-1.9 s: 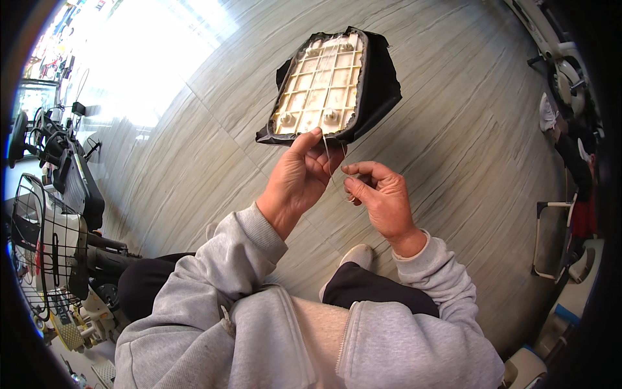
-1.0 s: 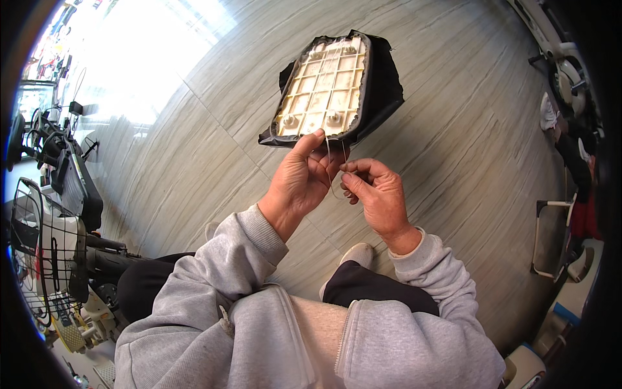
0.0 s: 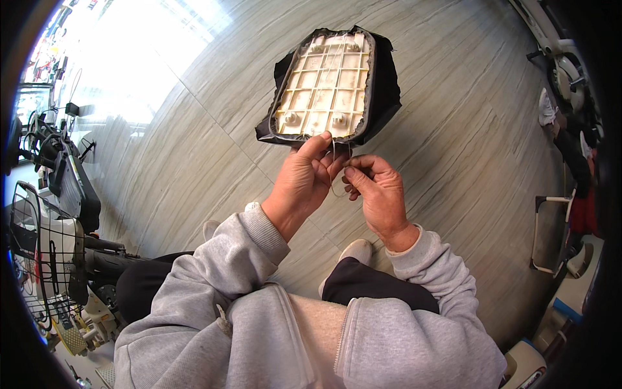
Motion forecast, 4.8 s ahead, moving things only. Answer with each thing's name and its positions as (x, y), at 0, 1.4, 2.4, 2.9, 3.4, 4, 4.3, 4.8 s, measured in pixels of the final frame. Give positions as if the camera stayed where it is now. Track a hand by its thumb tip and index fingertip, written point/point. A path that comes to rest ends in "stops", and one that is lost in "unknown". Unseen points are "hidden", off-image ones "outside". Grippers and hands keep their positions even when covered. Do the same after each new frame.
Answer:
plastic seat base with black cover: (328, 86) (337, 123) (349, 165) (352, 160) (355, 163) (354, 159) (354, 156) (349, 147)
large needle with white thread: (346, 167) (338, 172) (382, 142) (351, 191) (349, 190) (360, 171) (372, 173) (364, 183)
left hand: (324, 133)/(331, 132) (330, 169)/(318, 152) (332, 187)/(331, 175) (322, 181)/(325, 175) (322, 183)/(326, 179) (320, 184)/(323, 172) (321, 181)/(322, 168) (318, 177)/(319, 160)
right hand: (349, 167)/(346, 165) (341, 172)/(342, 173) (376, 141)/(368, 143) (348, 196)/(360, 190) (345, 193)/(358, 189) (354, 178)/(359, 168) (369, 176)/(368, 174) (364, 186)/(362, 182)

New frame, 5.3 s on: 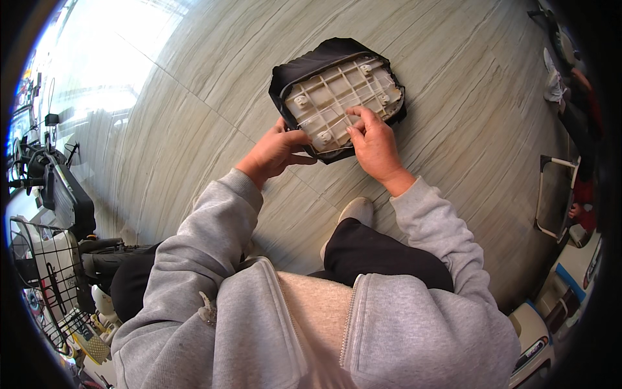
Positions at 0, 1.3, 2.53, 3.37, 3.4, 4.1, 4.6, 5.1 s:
plastic seat base with black cover: (339, 100) (341, 97) (327, 80) (402, 92) (402, 88) (342, 108) (348, 113) (347, 101)
large needle with white thread: (350, 121) (362, 129) (337, 126) hidden hidden hidden hidden (347, 125)
left hand: (308, 136)/(307, 119) (312, 131)/(314, 119) (308, 104)/(306, 101) (382, 155)/(385, 95) (382, 161)/(386, 98) (332, 111)/(315, 47) (309, 123)/(306, 124) (308, 131)/(307, 115)
right hand: (351, 130)/(349, 117) (367, 125)/(360, 132) (342, 132)/(344, 115) (406, 103)/(411, 115) (410, 104)/(414, 116) (357, 162)/(367, 144) (334, 169)/(341, 155) (349, 129)/(355, 127)

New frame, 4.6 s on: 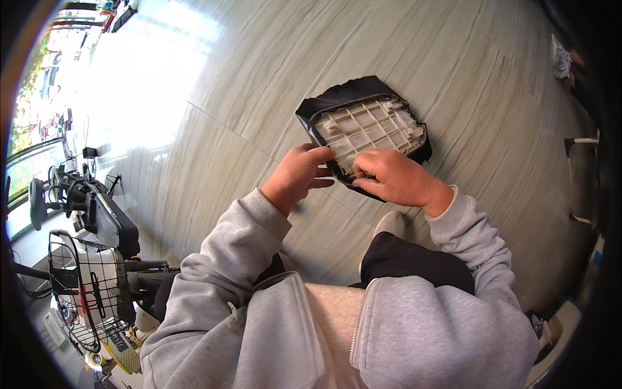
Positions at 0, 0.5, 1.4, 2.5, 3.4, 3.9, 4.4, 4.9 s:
plastic seat base with black cover: (365, 131) (364, 121) (369, 126) (363, 127) (358, 114) stops
large needle with white thread: hidden (367, 143) (360, 143) (351, 164) (362, 160) (369, 159) (343, 97) (366, 128)
left hand: (332, 145)/(332, 147) (334, 152)/(332, 139) (335, 158)/(334, 140) (334, 152)/(334, 145) (337, 145)/(333, 136) (332, 146)/(333, 135) (334, 149)/(331, 134) (339, 153)/(334, 136)
right hand: (358, 182)/(363, 169) (369, 146)/(375, 143) (367, 146)/(363, 138) (361, 169)/(356, 166) (366, 161)/(375, 152) (369, 160)/(377, 154) (372, 127)/(367, 115) (378, 143)/(378, 142)

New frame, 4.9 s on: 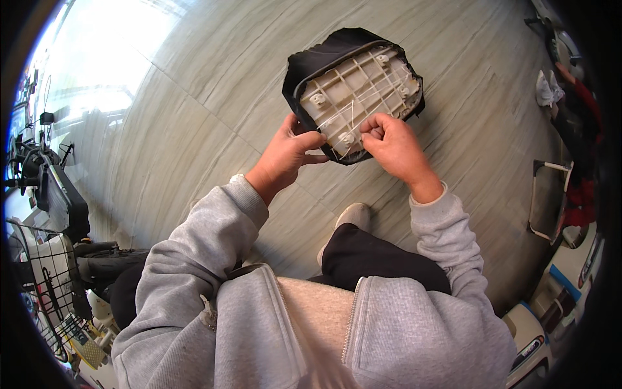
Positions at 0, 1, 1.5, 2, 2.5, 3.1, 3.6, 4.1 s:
plastic seat base with black cover: (353, 94) (341, 85) (336, 77) (336, 75) (334, 77) (330, 77) (324, 78) (322, 79)
large needle with white thread: (354, 113) (375, 117) (378, 111) (381, 91) (365, 116) (354, 124) (368, 99) (352, 106)
left hand: (324, 136)/(316, 116) (324, 124)/(316, 112) (319, 110)/(317, 105) (319, 111)/(324, 106) (316, 115)/(320, 111) (313, 117)/(319, 114) (307, 113)/(314, 112) (301, 112)/(307, 109)
right hand: (365, 132)/(364, 130) (385, 126)/(388, 126) (377, 136)/(381, 128) (363, 129)/(373, 113) (354, 135)/(364, 126) (355, 130)/(363, 129) (357, 119)/(367, 118) (349, 122)/(379, 129)

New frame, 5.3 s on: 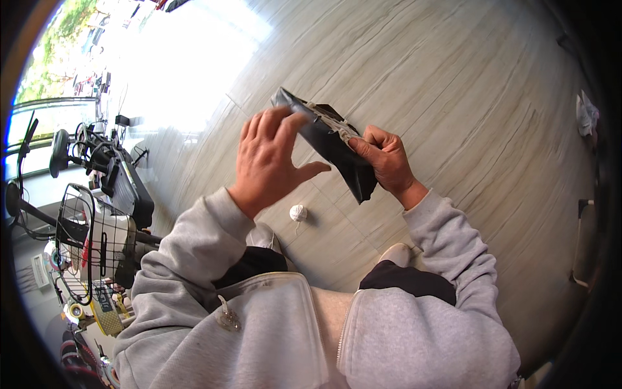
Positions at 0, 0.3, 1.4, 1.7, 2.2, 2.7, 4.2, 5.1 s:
plastic seat base with black cover: (330, 139) (337, 141) (340, 157) (341, 157) (342, 157) (333, 112) (338, 164) (341, 160)
large needle with white thread: hidden hidden hidden hidden hidden (380, 53) (383, 179) (377, 186)
left hand: (320, 169)/(311, 127) (326, 168)/(339, 126) (341, 199)/(357, 179) (340, 198)/(357, 170) (339, 179)/(347, 149) (323, 100)/(321, 72) (359, 206)/(363, 175) (361, 206)/(356, 184)
right hand: (352, 140)/(371, 155) (365, 138)/(383, 155) (366, 165)/(394, 176) (367, 161)/(395, 172) (366, 140)/(385, 155) (391, 67)/(377, 69) (421, 188)/(408, 175) (410, 200)/(399, 188)

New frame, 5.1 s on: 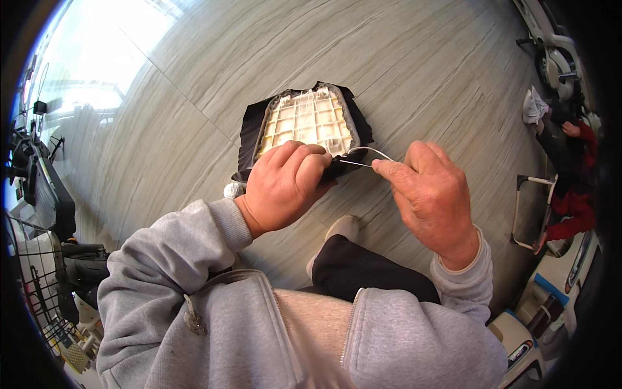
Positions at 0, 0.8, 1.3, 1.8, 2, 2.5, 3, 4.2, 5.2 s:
plastic seat base with black cover: (304, 131) (290, 105) stops
large needle with white thread: (357, 163) (331, 165) (331, 169) (331, 169) (330, 169) (330, 168) (328, 164) (323, 155) (319, 148)
left hand: (327, 184)/(327, 160) (311, 163)/(315, 154) (307, 165)/(317, 152) stops
right hand: (395, 180)/(385, 166) (332, 174)/(331, 173) (333, 174)/(331, 173) (333, 175)/(331, 173) (333, 174)/(330, 173) (332, 174)/(331, 173) (332, 173)/(329, 171) (324, 161)/(322, 159) (323, 143)/(327, 144)

